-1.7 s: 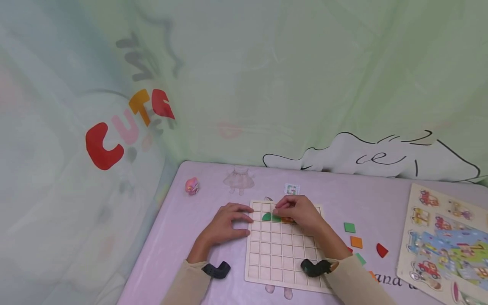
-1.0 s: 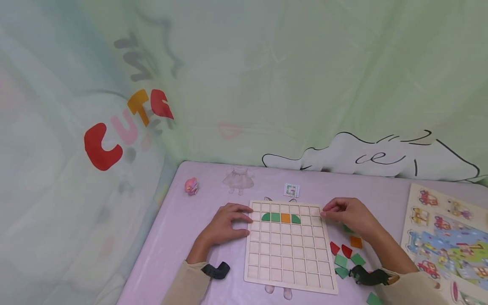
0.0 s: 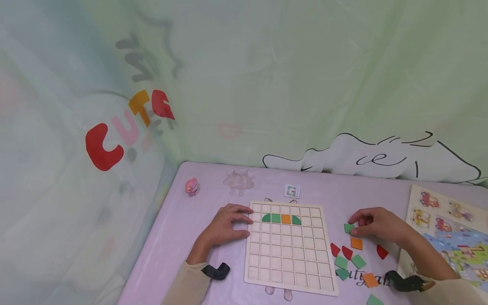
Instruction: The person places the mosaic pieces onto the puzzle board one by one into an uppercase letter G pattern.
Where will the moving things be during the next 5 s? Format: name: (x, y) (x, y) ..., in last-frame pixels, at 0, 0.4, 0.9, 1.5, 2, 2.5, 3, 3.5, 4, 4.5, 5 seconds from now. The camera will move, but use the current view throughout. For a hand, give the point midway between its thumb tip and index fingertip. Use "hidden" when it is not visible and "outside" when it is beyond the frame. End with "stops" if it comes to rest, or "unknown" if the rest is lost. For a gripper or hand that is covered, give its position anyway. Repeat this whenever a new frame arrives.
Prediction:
green square mosaic tile: (349, 228) (349, 228) (350, 229) (348, 230) (333, 228) (307, 224) (280, 225) (267, 225) stops
right hand: (360, 227) (361, 228) (361, 228) (359, 228) (344, 226) (320, 222) (294, 222) (281, 223) stops

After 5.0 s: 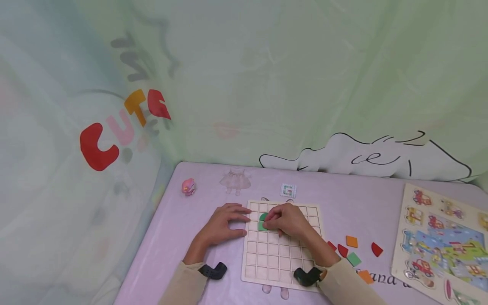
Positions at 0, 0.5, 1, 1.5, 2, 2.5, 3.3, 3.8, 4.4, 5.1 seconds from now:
right hand: (276, 223) (276, 224) (276, 224) (278, 225) (290, 227) (319, 224) (356, 234) (359, 238) stops

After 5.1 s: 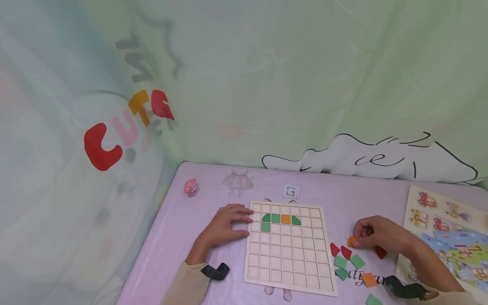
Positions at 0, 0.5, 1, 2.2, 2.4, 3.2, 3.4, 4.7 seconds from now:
orange square mosaic tile: (354, 241) (342, 236) (316, 231) (267, 236) stops
right hand: (365, 241) (355, 235) (326, 228) (279, 233) stops

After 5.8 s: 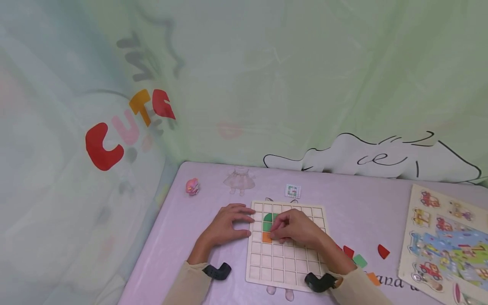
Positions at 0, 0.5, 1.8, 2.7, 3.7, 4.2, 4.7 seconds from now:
green square mosaic tile: (360, 261) hidden (360, 262) (355, 252) (356, 252) (354, 252) (352, 248)
right hand: (283, 234) (305, 229) (364, 251) (364, 248) (366, 251) (365, 250) (365, 245)

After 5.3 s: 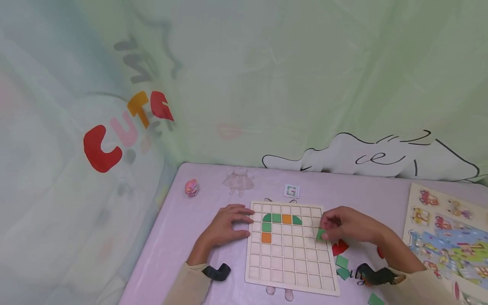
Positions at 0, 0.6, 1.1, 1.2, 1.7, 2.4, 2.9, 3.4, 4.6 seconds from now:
green square mosaic tile: (321, 236) (280, 238) (271, 245) (270, 246) (268, 247) stops
right hand: (332, 234) (293, 236) (284, 245) (283, 245) (281, 246) (280, 247) (280, 246) (280, 247) (327, 237)

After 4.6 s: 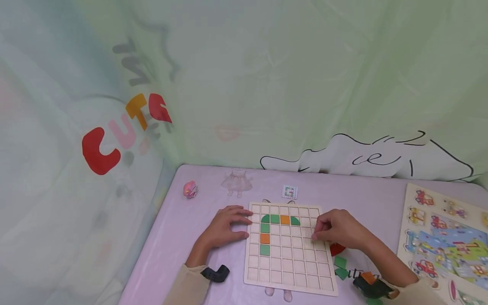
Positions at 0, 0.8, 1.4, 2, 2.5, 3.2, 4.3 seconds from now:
red quarter-circle mosaic tile: (341, 247) (339, 244) (339, 244) (341, 244) (341, 244) (330, 239) (273, 246)
right hand: (325, 237) (351, 249) (354, 257) (349, 244) (351, 245) (336, 240) (282, 249)

